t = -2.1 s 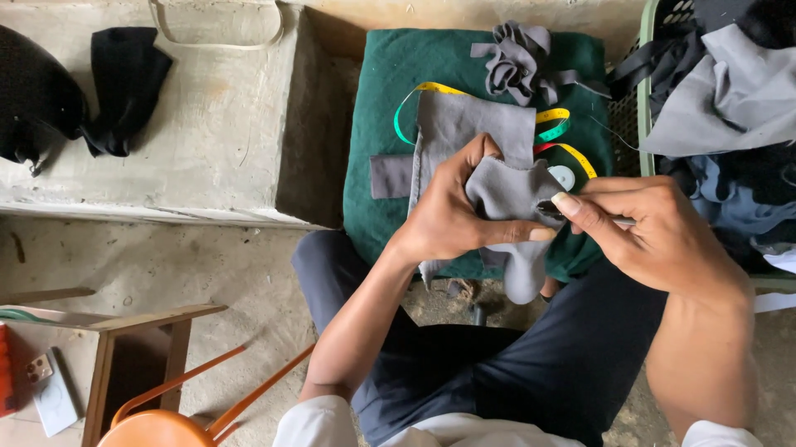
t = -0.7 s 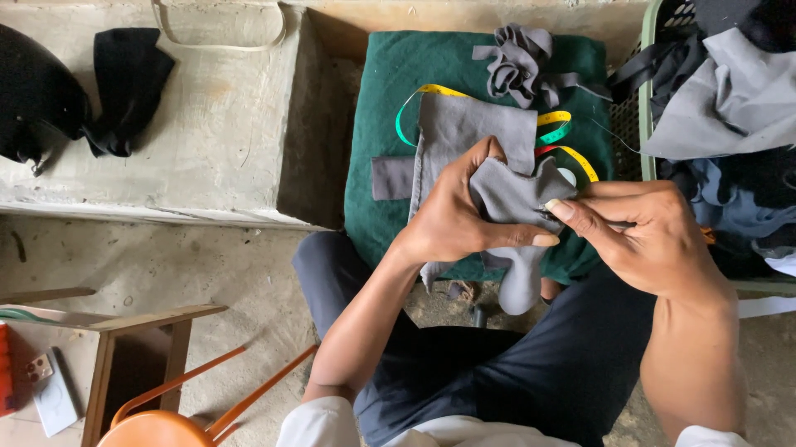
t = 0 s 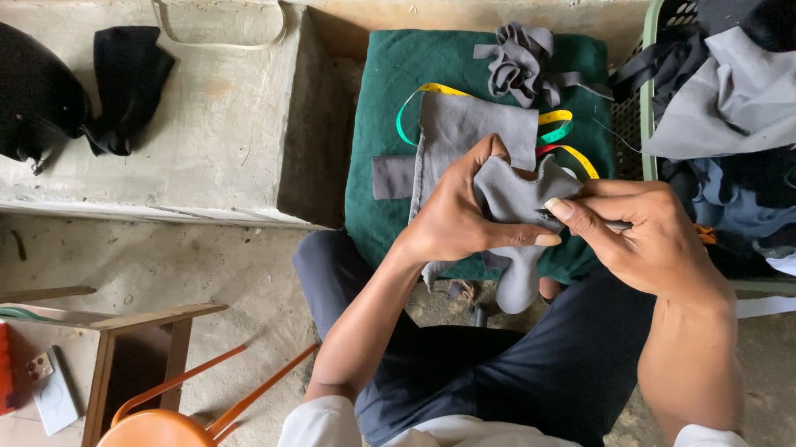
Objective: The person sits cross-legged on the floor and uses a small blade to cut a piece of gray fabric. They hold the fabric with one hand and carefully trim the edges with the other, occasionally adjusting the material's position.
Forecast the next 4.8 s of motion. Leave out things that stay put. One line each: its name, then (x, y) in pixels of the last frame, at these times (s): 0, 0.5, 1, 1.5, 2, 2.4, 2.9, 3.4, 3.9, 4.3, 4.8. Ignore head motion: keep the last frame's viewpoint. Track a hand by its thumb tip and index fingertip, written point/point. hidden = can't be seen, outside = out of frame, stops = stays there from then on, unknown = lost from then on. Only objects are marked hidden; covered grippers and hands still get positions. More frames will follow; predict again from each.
right hand: (558, 211)/(562, 227) (563, 204)/(574, 231) (552, 204)/(574, 239) (553, 207)/(554, 223) (550, 203)/(558, 232) (549, 207)/(547, 219) (549, 201)/(565, 234) (546, 204)/(548, 222) (552, 201)/(553, 222) (546, 198)/(565, 233) (546, 197)/(567, 233)

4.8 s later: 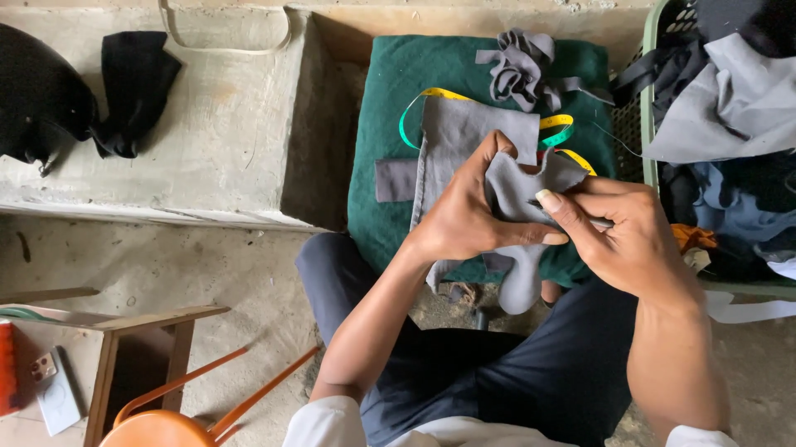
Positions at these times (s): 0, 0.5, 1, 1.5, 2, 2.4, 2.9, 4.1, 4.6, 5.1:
gray fabric piece: (522, 214) (522, 214) (522, 214) (522, 214) (511, 218) (502, 238) (511, 239) (497, 211) (523, 226) (537, 225)
small black-bladed thread snips: (572, 215) (572, 215) (572, 214) (572, 215) (580, 218) (588, 222) (594, 220) (553, 216) (606, 200) (614, 185)
left hand: (557, 237)/(522, 176) (559, 240)/(523, 180) (559, 240)/(523, 178) (558, 239)/(520, 178) (533, 217)/(495, 193) (511, 205)/(491, 197) (518, 242)/(545, 196) (505, 205)/(554, 156) (472, 210)/(537, 182) (530, 224)/(538, 169)
right hand: (547, 200)/(567, 235) (547, 202)/(558, 232) (546, 200)/(575, 240) (548, 204)/(562, 232) (549, 223)/(549, 217) (551, 226)/(558, 229) (557, 225)/(563, 229) (511, 215)/(523, 201) (584, 214)/(555, 209) (591, 211)/(568, 196)

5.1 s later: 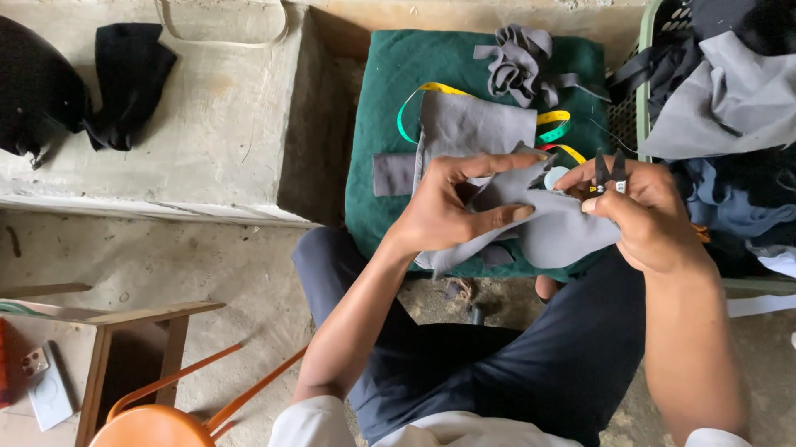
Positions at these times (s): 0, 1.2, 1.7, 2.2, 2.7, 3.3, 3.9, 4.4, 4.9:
small black-bladed thread snips: (611, 178) (587, 220) (585, 219) (584, 218) (580, 220) (577, 222) stops
left hand: (528, 215)/(536, 160) (540, 242)/(569, 175) (542, 242)/(569, 175) (540, 246)/(567, 173) (541, 248)/(571, 176) (541, 248)/(573, 178) (538, 253)/(574, 174) (539, 251)/(579, 176) (538, 254)/(574, 169)
right hand: (588, 204)/(565, 189) (561, 217)/(582, 238) (558, 215)/(594, 243) (557, 220)/(555, 228) (551, 216)/(587, 244) (547, 220)/(585, 249) (552, 224)/(544, 226) (547, 221)/(575, 248) (547, 220)/(565, 240)

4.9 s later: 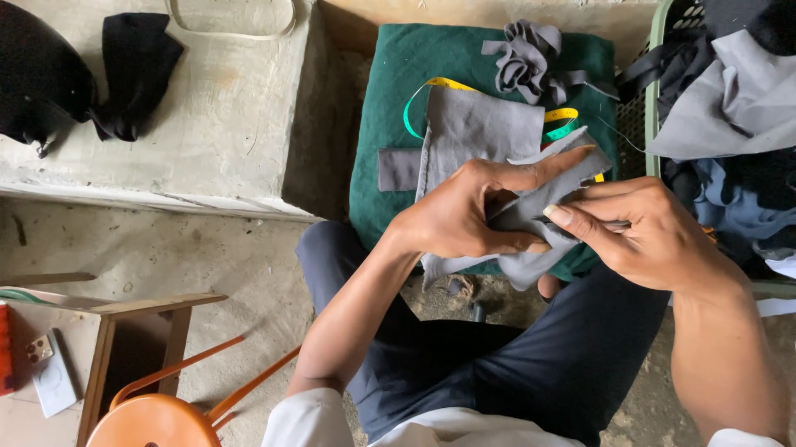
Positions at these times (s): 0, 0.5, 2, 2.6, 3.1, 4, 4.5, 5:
gray fabric piece: (531, 209) (526, 209) (523, 212) (490, 215) (489, 213) (519, 221) (516, 221) (526, 212)
small black-bladed thread snips: (582, 222) (585, 222) (613, 212) (562, 231) (561, 208) (585, 185) (591, 185) (609, 193)
left hand: (544, 251)/(583, 165) (540, 248)/(581, 149) (536, 228)/(548, 124) (468, 167)/(471, 158) (476, 160)/(481, 143) (490, 208)/(490, 170) (507, 208)/(515, 174) (542, 202)/(533, 160)
right hand: (555, 216)/(572, 238) (562, 215)/(575, 240) (566, 226)/(566, 216) (528, 247)/(529, 240) (523, 212)/(514, 211) (541, 185)/(542, 195) (548, 186)/(550, 193) (561, 184)/(564, 195)

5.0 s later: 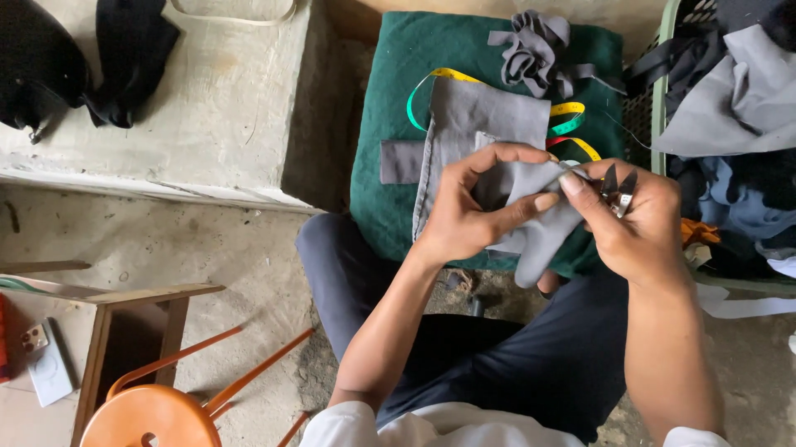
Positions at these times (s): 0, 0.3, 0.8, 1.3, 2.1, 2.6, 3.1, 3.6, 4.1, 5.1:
gray fabric piece: (532, 209) (530, 214) (528, 200) (520, 196) (508, 188) (513, 190) (515, 197) (517, 202) (523, 200) (526, 201)
small black-bladed thread snips: (617, 191) (611, 192) (611, 191) (592, 227) (557, 248) (559, 238) (551, 239) (553, 234) (560, 233) (561, 229)
left hand: (550, 199)/(542, 156) (531, 175)/(506, 180) (554, 204)/(548, 145) (550, 211)/(549, 139) (540, 208)/(542, 146) (544, 211)/(550, 137) (542, 235)/(552, 152) (536, 235)/(561, 163) (543, 220)/(560, 148) (545, 224)/(564, 132)
right hand: (568, 180)/(570, 192) (559, 179)/(559, 180) (561, 180)/(563, 194) (616, 217)/(574, 212) (568, 235)/(549, 263) (576, 227)/(560, 263) (557, 225)/(558, 272) (562, 218)/(560, 266) (567, 224)/(577, 276) (565, 217)/(559, 267)

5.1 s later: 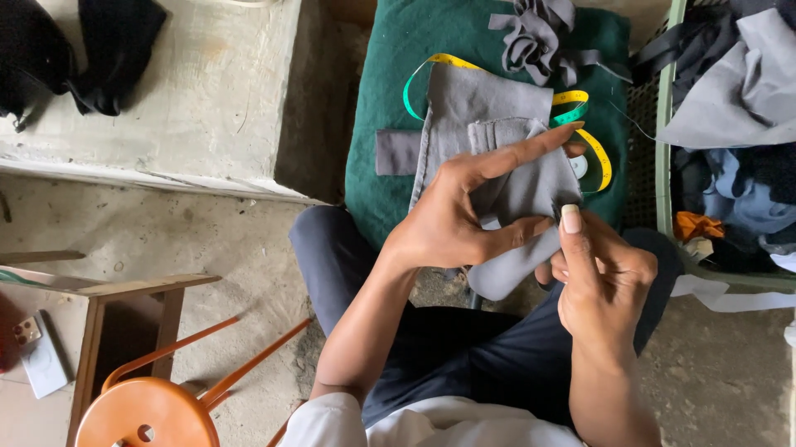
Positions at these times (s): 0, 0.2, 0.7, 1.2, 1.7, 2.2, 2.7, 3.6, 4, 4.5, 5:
small black-bladed thread snips: (562, 227) (562, 226) (561, 222) (561, 225) (564, 220) (562, 217) (563, 214) (560, 211) (562, 211) stops
right hand: (566, 215)/(559, 267) (567, 215)/(564, 269) (565, 213)/(561, 267) (566, 219)/(550, 260) (570, 212)/(544, 238) (568, 209)/(551, 254) (569, 207)/(540, 220) (567, 203)/(548, 250) (569, 204)/(538, 228) (572, 201)/(545, 241) (576, 201)/(556, 251)

